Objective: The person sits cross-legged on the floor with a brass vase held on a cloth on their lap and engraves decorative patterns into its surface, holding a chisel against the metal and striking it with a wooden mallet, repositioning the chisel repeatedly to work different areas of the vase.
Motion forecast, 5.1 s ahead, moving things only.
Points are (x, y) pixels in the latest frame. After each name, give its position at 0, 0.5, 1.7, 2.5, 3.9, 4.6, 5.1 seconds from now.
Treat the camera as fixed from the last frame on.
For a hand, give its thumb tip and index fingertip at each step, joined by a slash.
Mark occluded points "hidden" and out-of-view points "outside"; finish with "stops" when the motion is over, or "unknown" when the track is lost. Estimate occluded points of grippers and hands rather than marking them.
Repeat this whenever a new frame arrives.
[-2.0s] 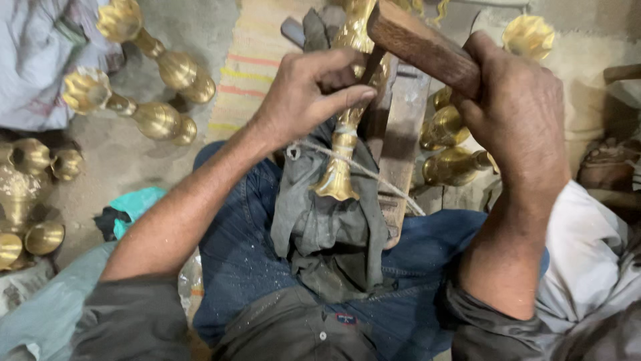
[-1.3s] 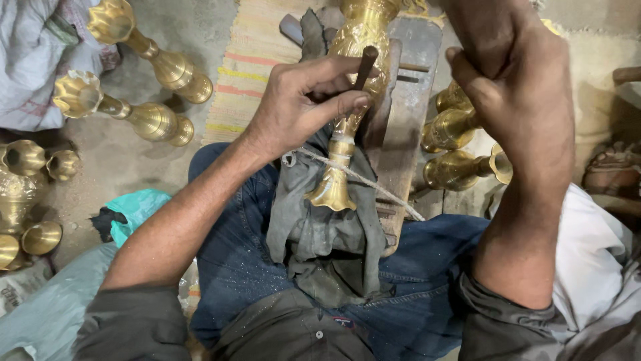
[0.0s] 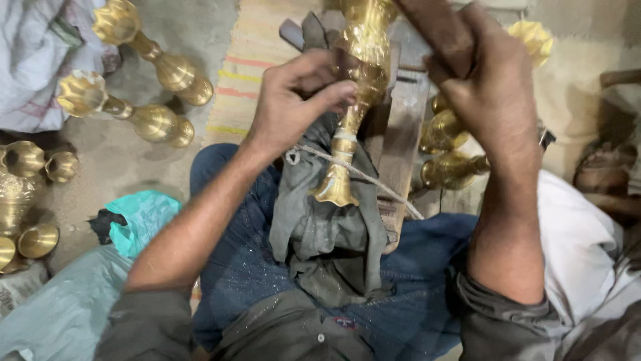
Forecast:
wooden block mallet: (437, 28) (402, 15) (467, 33) (417, 42) (410, 52) (413, 50) (454, 44)
dark metal chisel: (340, 68) (306, 89) (378, 76) (376, 78) (372, 81) stops
left hand: (348, 89)/(351, 61) (319, 108)/(315, 81) (371, 105)/(371, 77) (370, 106)/(367, 83) (368, 107)/(360, 83) (369, 107)/(361, 87) (366, 107)/(362, 78)
right hand: (419, 63)/(445, 23) (363, 85)/outside (437, 61)/(460, 23) (455, 69)/(466, 46) (444, 83)/(457, 62) (450, 78)/(460, 53) (441, 69)/(456, 41)

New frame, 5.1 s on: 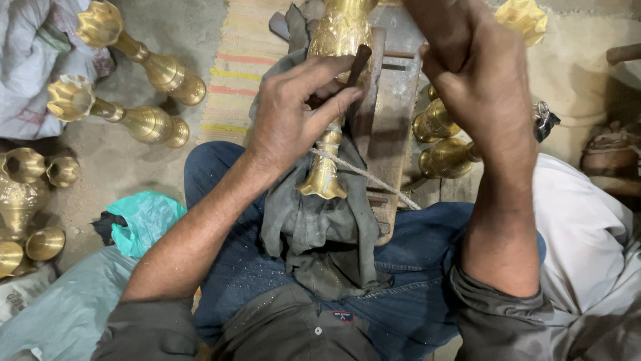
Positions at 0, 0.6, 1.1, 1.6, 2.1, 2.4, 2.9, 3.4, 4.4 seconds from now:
wooden block mallet: (441, 25) (417, 24) (415, 30) (399, 35) (407, 19) (398, 22) outside outside (393, 14)
dark metal chisel: (358, 66) (357, 66) (357, 65) (349, 66) (346, 52) (333, 59) (344, 51) stops
left hand: (354, 97)/(349, 67) (356, 96)/(351, 66) (356, 96)/(353, 68) (352, 92)/(345, 66) (349, 79)/(341, 50) (341, 78)/(329, 44) (351, 79)/(339, 44) (348, 78)/(338, 42) (348, 79)/(340, 47)
right hand: (429, 53)/(442, 22) (445, 60)/(450, 39) (434, 56)/(436, 41) (443, 64)/(455, 41) (436, 49)/(445, 20) (446, 37)/(458, 12) (437, 3)/outside (449, 17)/(461, 6) (451, 17)/(464, 7)

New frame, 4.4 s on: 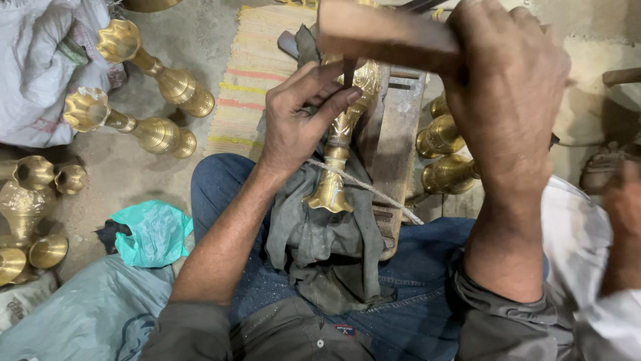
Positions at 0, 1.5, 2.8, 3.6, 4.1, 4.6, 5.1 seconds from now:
wooden block mallet: (399, 38) (406, 37) (398, 41) (400, 43) (436, 32) (390, 42) (418, 28)
right hand: (454, 43)/(467, 34) (453, 54)/(463, 44) (439, 56)/(451, 36) (447, 58)/(458, 42) (429, 64)/(444, 30) (434, 52)/(453, 44) (443, 60)/(450, 41)

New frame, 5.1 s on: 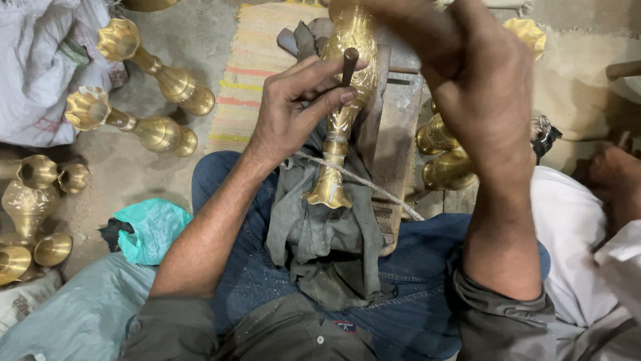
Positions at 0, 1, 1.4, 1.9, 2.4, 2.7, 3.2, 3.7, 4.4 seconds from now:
wooden block mallet: (416, 22) (392, 40) (447, 25) (397, 35) (412, 23) (400, 52) (398, 32) (372, 11) (419, 22)
dark metal chisel: (349, 68) (342, 73) (352, 60) (350, 67) (338, 69) (345, 83) (345, 68) (286, 60) (371, 66)
left hand: (350, 96)/(354, 59) (349, 96)/(350, 67) (352, 91)/(348, 58) (351, 92)/(347, 62) (344, 98)/(346, 66) (348, 105)/(344, 89) (347, 98)/(343, 66) (305, 81)/(300, 57) (365, 92)/(373, 62)
right hand: (441, 54)/(448, 34) (443, 53)/(457, 39) (443, 54)/(456, 14) (441, 59)/(452, 43) (443, 36)/(462, 17) (451, 64)/(464, 44) (431, 58)/(445, 40) (340, 71)/outside (426, 50)/(443, 15)

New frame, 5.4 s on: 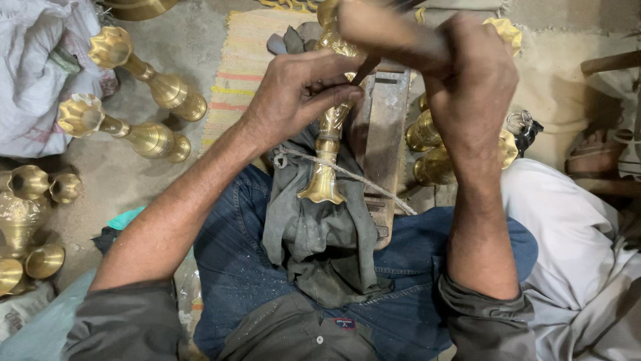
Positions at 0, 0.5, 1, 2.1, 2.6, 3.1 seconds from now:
wooden block mallet: (399, 36) (454, 34) (390, 39) (461, 29) (468, 25) (406, 37)
dark metal chisel: (364, 71) (363, 71) (363, 73) (380, 73) (381, 72) (353, 72)
left hand: (356, 96)/(364, 66) (354, 98)/(361, 67) (357, 99)/(362, 75) (367, 99)/(375, 69) (371, 99)/(377, 68) (361, 94)/(362, 73)
right hand: (426, 42)/(443, 34) (415, 56)/(438, 34) (429, 55)/(437, 52) (431, 43)/(451, 27) (428, 48)/(460, 32) (438, 45)/(450, 36)

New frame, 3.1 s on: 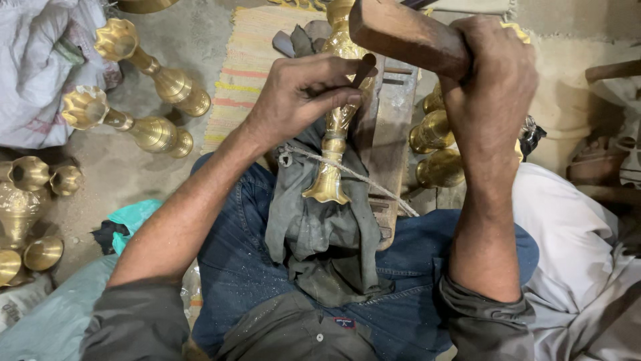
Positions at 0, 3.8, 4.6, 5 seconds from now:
wooden block mallet: (415, 38) hidden outside (366, 2)
dark metal chisel: (362, 72) (325, 61) (329, 59) (330, 63)
left hand: (368, 95)/(370, 73) (346, 70)/(336, 41) (346, 77)/(339, 52) (348, 77)/(342, 56)

